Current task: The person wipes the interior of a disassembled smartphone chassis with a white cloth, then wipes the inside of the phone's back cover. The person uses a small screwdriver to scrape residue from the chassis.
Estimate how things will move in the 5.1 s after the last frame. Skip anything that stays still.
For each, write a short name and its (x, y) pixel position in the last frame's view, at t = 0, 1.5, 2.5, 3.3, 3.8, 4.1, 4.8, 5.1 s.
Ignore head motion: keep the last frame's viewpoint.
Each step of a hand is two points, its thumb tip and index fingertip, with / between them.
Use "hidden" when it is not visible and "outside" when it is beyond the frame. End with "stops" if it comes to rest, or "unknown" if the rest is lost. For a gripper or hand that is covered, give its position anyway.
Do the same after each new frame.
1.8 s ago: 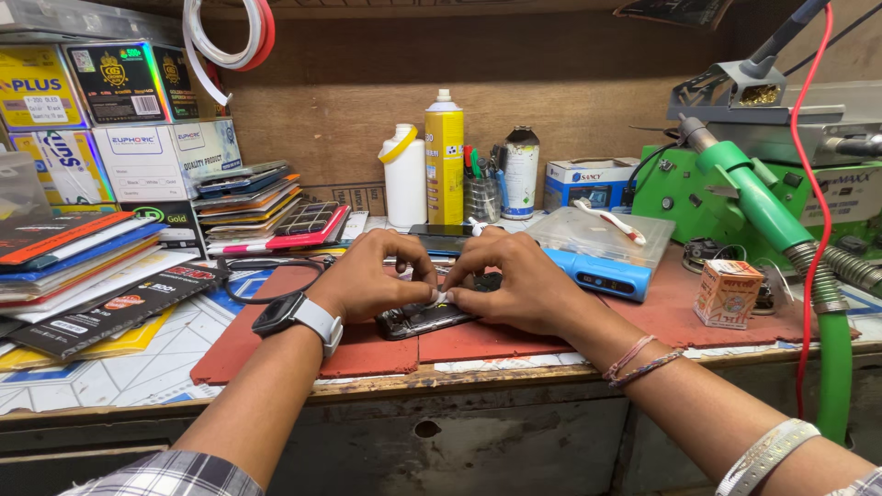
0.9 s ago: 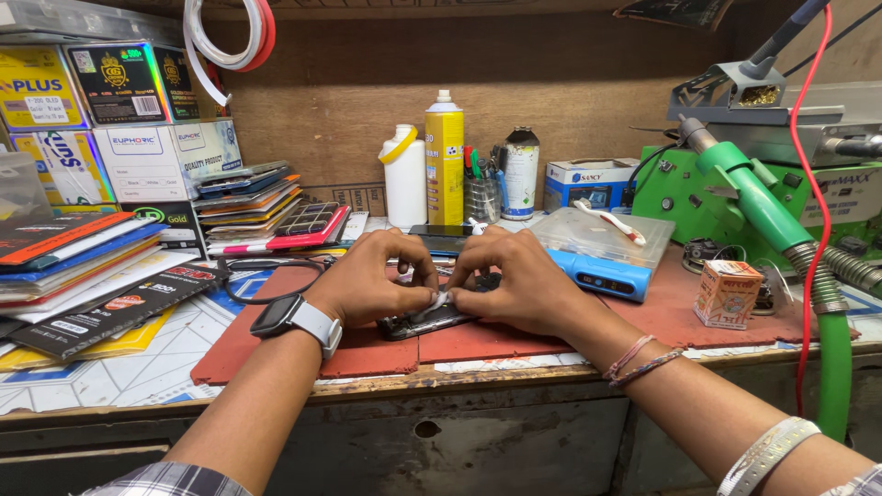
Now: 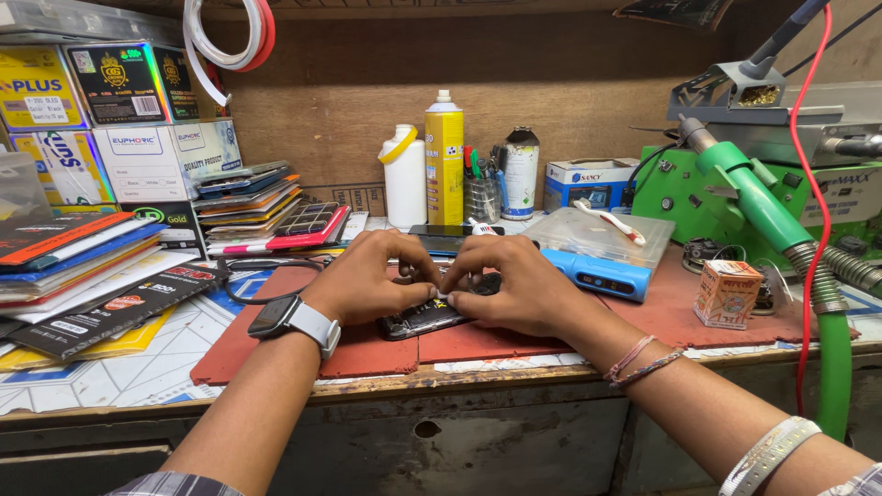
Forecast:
small white cloth: (442, 295) (449, 314) (447, 298) (445, 293) (441, 277) (434, 272) (444, 248) (430, 260)
left hand: (428, 293)/(436, 282) (432, 317)/(424, 311) (436, 296)/(433, 280) (442, 299)/(442, 281) (429, 269)/(438, 251) (431, 254)/(440, 242) (436, 267)/(434, 241) (437, 250)/(431, 248)
right hand: (457, 300)/(447, 288) (460, 300)/(459, 291) (458, 299)/(460, 288) (457, 298)/(459, 288) (446, 289)/(452, 272) (452, 273)/(452, 261) (469, 251)/(462, 220) (466, 248)/(465, 240)

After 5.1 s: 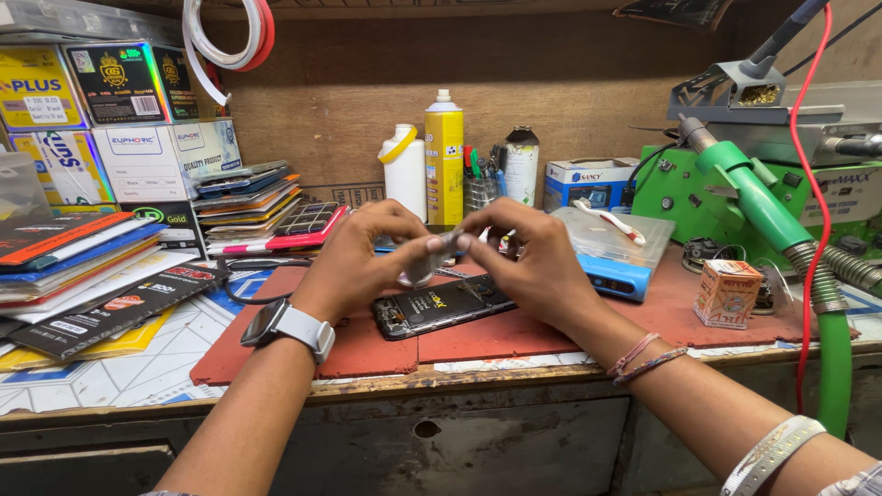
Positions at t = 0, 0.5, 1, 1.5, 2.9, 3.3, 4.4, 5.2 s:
small white cloth: (430, 259) (420, 306) (420, 300) (436, 311) (417, 294) (431, 300) (443, 300) (425, 304)
left hand: (437, 249)/(430, 246) (395, 187)/(406, 238) (401, 195)/(409, 245) (403, 200)/(409, 250) (420, 259)/(421, 248) (394, 227)/(411, 225) (388, 230)/(414, 237) (388, 235)/(413, 237)
right hand: (466, 246)/(465, 238) (463, 308)/(434, 282) (447, 304)/(441, 294) (459, 299)/(447, 296) (469, 295)/(436, 300) (469, 284)/(440, 296) (476, 278)/(465, 296) (475, 304)/(443, 311)

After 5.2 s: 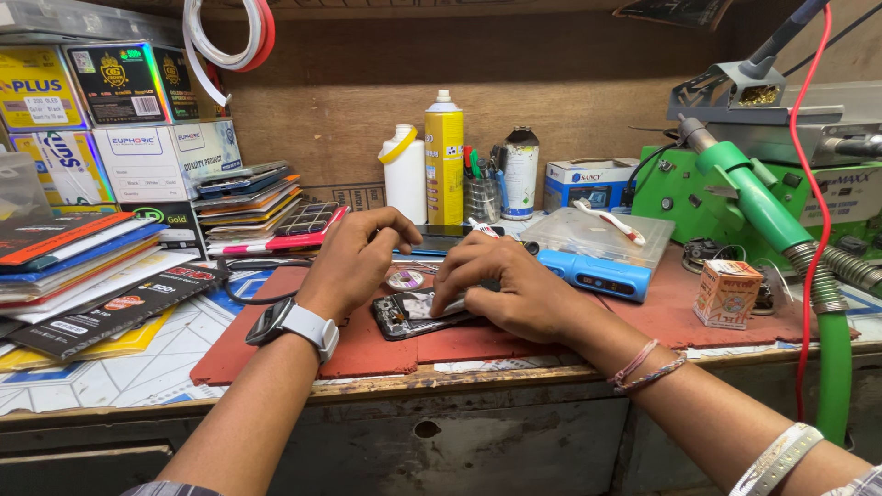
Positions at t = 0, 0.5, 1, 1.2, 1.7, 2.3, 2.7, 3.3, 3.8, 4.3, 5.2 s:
small white cloth: (426, 304) (444, 303) (452, 314) (460, 276) (439, 305) (445, 299) (446, 304) (460, 271) (475, 290) (465, 290) (465, 292)
left hand: (388, 235)/(414, 237) (389, 233)/(414, 238) (391, 237)/(412, 241) (390, 233)/(414, 237) (391, 239)/(413, 243) (399, 245)/(415, 252) (398, 246)/(416, 253) (401, 249)/(417, 256) (403, 254)/(416, 259) (434, 295)/(431, 281) (434, 294)/(433, 284)
right hand: (476, 304)/(444, 312) (475, 279)/(465, 293) (468, 304)/(471, 300) (477, 261)/(479, 263) (464, 307)/(457, 302) (469, 301)/(462, 295) (466, 304)/(465, 299) (472, 258)/(467, 255) (464, 299)/(454, 294) (460, 298)/(457, 285) (459, 306)/(453, 295)

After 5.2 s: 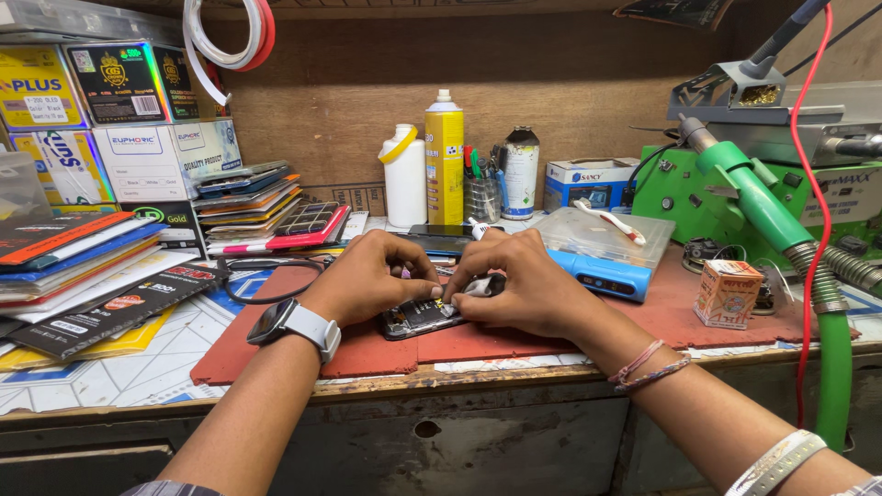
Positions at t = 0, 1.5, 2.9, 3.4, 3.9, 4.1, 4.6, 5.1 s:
small white cloth: (466, 292) (472, 291) (458, 293) (447, 296) (433, 286) (437, 282) stops
left hand: (434, 295)/(433, 285) (436, 294)/(433, 286) (434, 295)/(431, 287) (436, 299)/(448, 283) (419, 268)/(429, 261) stops

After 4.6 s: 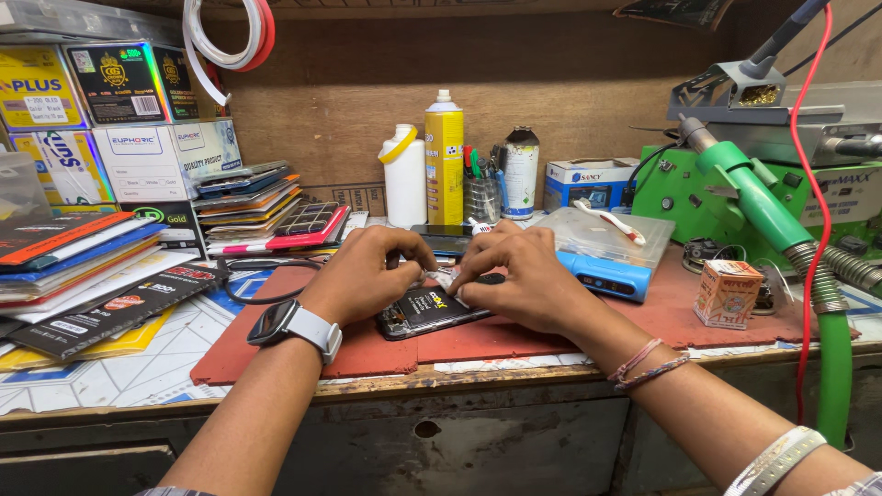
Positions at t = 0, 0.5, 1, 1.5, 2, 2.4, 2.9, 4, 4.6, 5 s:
small white cloth: (444, 281) (444, 279) (437, 284) (438, 283) (445, 289) (441, 292) (430, 289) (427, 289) (431, 296) (431, 296)
left hand: (413, 269)/(427, 265) (418, 270)/(428, 266) (420, 272)/(429, 267) (423, 275)/(431, 266) (448, 296)/(439, 280) (413, 252)/(426, 242) (412, 252)/(428, 244) (413, 257)/(428, 252) stops
right hand: (465, 296)/(459, 292) (462, 297)/(452, 293) (461, 307)/(446, 298) (461, 307)/(446, 297) (458, 287)/(455, 275) (458, 297)/(444, 294) (444, 307)/(437, 292) (439, 307)/(434, 297) (445, 295)/(444, 297) (441, 299)/(445, 298)

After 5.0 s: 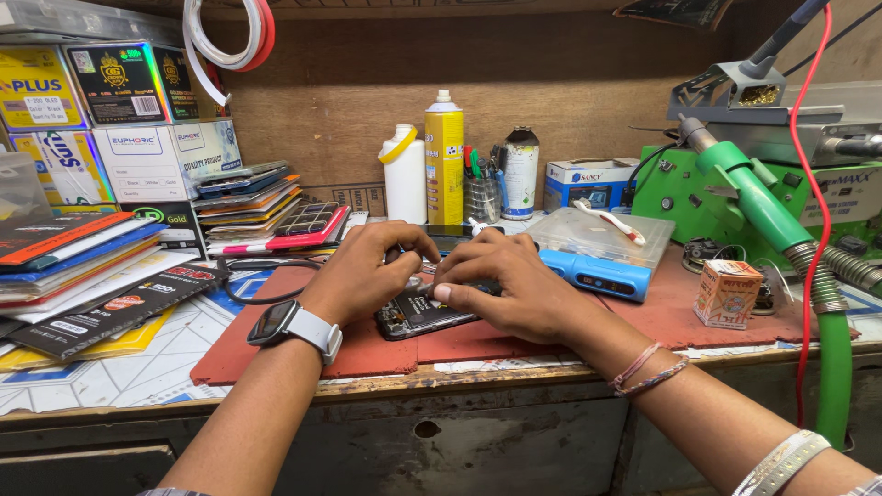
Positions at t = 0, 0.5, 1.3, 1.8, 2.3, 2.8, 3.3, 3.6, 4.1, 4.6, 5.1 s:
small white cloth: (431, 296) (431, 292) (433, 294) (455, 299) (456, 297) (436, 282) (436, 284) (434, 301) (417, 308) (434, 308) (434, 302)
left hand: (413, 258)/(430, 256) (414, 260)/(429, 257) (416, 262)/(430, 258) (414, 261)/(429, 260) (412, 263)/(429, 261) (433, 275)/(430, 264) (425, 273)/(432, 265) (410, 258)/(424, 253) (402, 245)/(414, 245) stops
right hand: (442, 299)/(446, 298) (445, 297)/(445, 298) (445, 298)/(442, 297) (448, 287)/(449, 295) (449, 281)/(454, 295) (447, 295)/(452, 296) (461, 293)/(451, 285) (470, 305)/(450, 301) (461, 316)/(434, 309) (468, 299)/(451, 302) (472, 290)/(453, 296)

